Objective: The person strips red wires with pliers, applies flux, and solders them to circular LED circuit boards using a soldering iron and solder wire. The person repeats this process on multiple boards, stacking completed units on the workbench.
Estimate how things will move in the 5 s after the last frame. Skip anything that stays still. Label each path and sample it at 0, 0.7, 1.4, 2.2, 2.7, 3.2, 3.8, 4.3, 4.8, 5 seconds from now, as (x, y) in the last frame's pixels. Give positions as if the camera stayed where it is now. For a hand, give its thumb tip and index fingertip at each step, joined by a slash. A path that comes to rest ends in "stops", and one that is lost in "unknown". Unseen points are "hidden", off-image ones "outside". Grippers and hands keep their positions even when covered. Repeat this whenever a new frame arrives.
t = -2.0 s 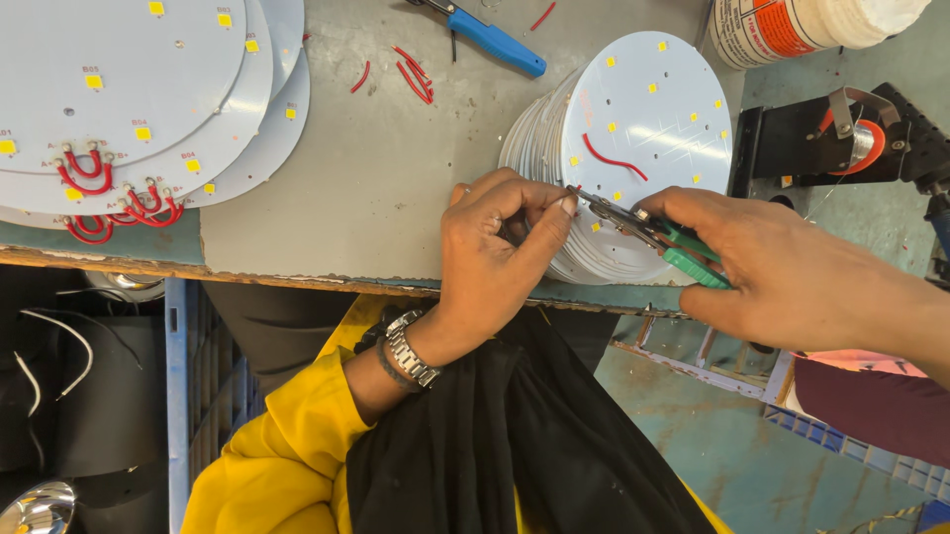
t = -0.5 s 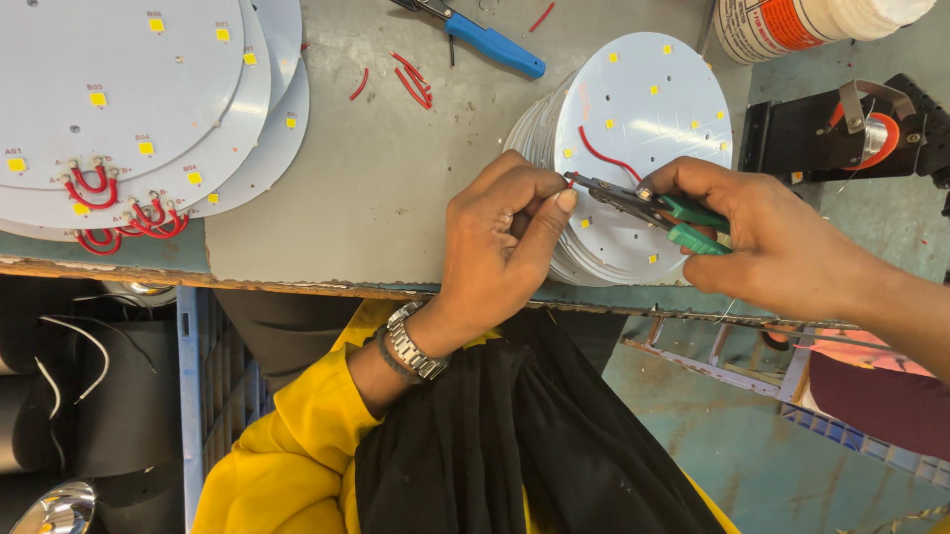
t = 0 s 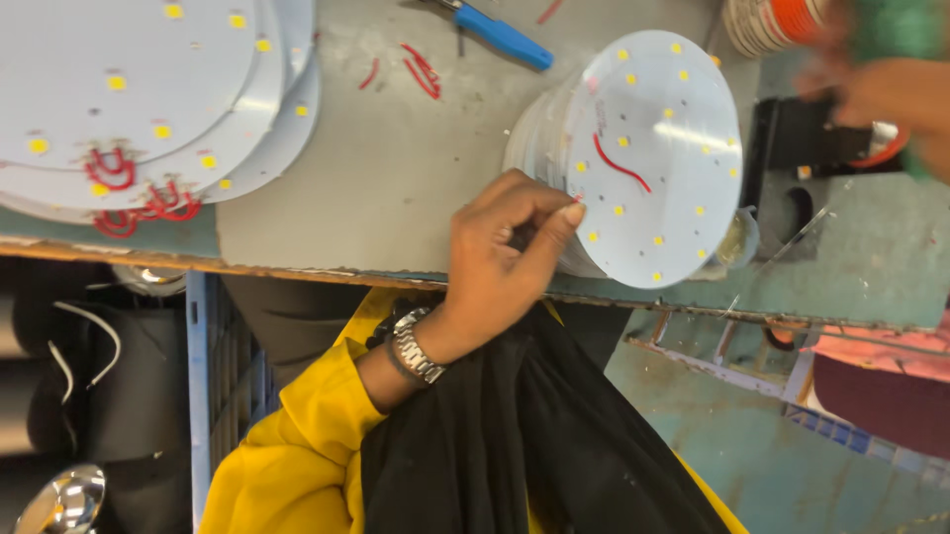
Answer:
green-handled wire stripper: (891, 37) (592, 6) stops
small round cup of flux: (738, 237) (738, 237) (773, 242) (646, 199) (652, 200) (657, 204) (799, 206) (735, 213) (759, 213) (759, 213)
short red wire: (577, 200) (536, 207) (506, 210) hidden hidden hidden (568, 216) (560, 220) (551, 223) (550, 227)
round white LED circuit board: (653, 159) (653, 159) (653, 159) (653, 159) (653, 159) (653, 159) (653, 159) (653, 159) (653, 159) (673, 169)
left hand: (571, 221)/(566, 221) (531, 219)/(529, 208) (509, 224)/(499, 205) (569, 238)/(573, 201) (570, 237)/(576, 204) (571, 236)/(577, 202) (566, 231)/(569, 203) (554, 239)/(561, 205) (546, 236)/(552, 207) (542, 240)/(546, 212)
right hand: (759, 114)/(751, 78) (561, 65)/(637, 68) (708, 259)/(834, 230) (626, 249)/(774, 113) (631, 249)/(790, 109) (634, 253)/(799, 111) (735, 247)/(906, 220) (703, 246)/(806, 225) (678, 271)/(782, 237) (630, 273)/(732, 224)

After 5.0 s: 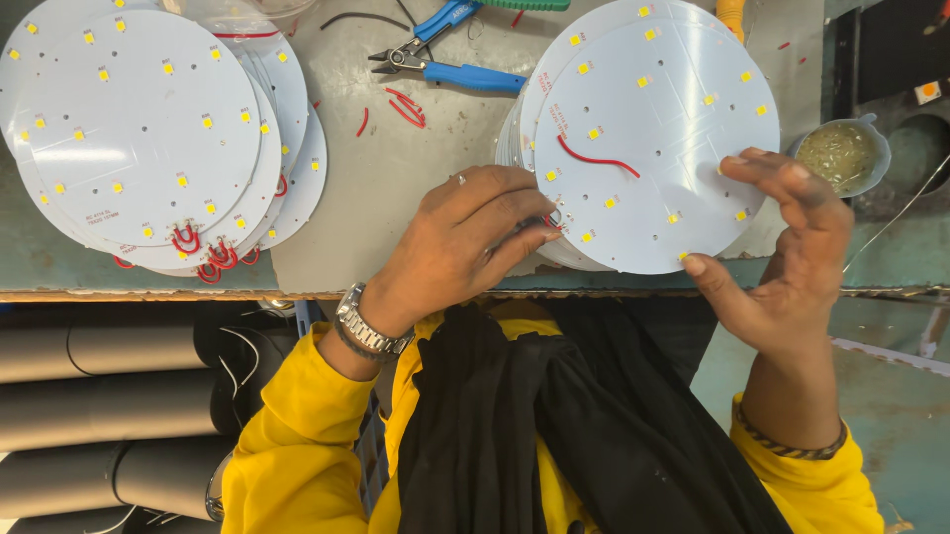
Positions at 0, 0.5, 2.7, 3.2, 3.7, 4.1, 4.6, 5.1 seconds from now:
blue-handled soldering iron: hidden hidden hidden hidden (813, 185) (818, 177) outside (884, 324)
short red wire: (551, 221) (547, 224) (544, 227) (566, 219) (572, 221) (568, 221) (548, 228) (508, 238)
left hand: (548, 236)/(541, 207) (548, 236)/(536, 210) (537, 235)/(531, 211) (561, 233)/(553, 203) (568, 231)/(554, 205) (567, 231)/(552, 204) (544, 234)/(531, 212) (499, 222)/(496, 233)

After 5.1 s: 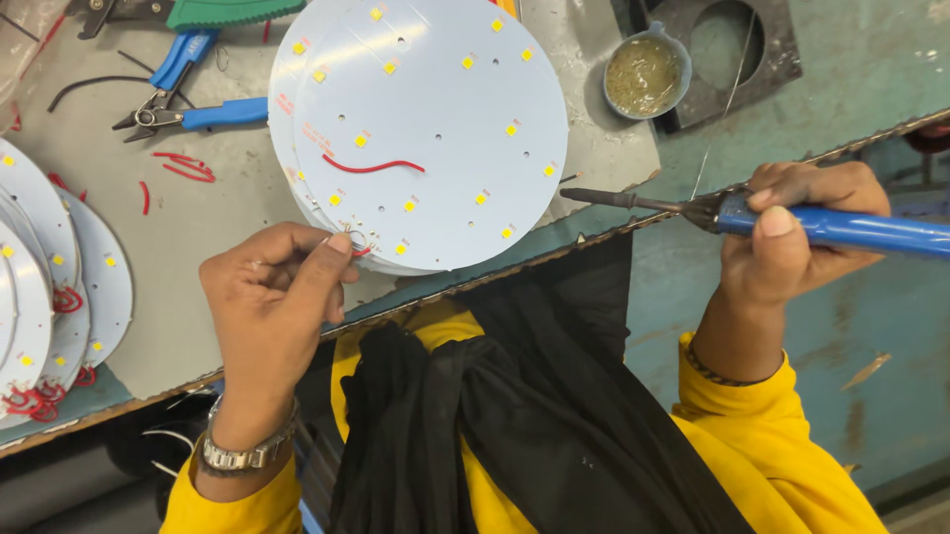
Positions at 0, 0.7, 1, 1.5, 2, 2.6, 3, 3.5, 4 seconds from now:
blue-handled soldering iron: (742, 215) (791, 175) (746, 188) (758, 207) (774, 207) (773, 235) (762, 235) (779, 215) (813, 98)
short red wire: (359, 252) (353, 256) (356, 257) (357, 259) (358, 258) (360, 257) (360, 257) (362, 256) (396, 207)
left hand: (341, 241)/(347, 251) (337, 245)/(341, 252) (337, 244)/(341, 253) (339, 245)/(341, 255) (340, 243)/(342, 252) (339, 241)/(342, 251) (338, 242)/(342, 253) (343, 244)/(347, 250) (376, 198)/(393, 216)
right hand: (781, 205)/(812, 199) (830, 165)/(861, 157) (773, 185)/(820, 171) (793, 213)/(839, 200) (819, 209)/(853, 203) (800, 238)/(844, 235) (780, 244)/(833, 238) (826, 223)/(865, 212) (871, 103)/(828, 103)

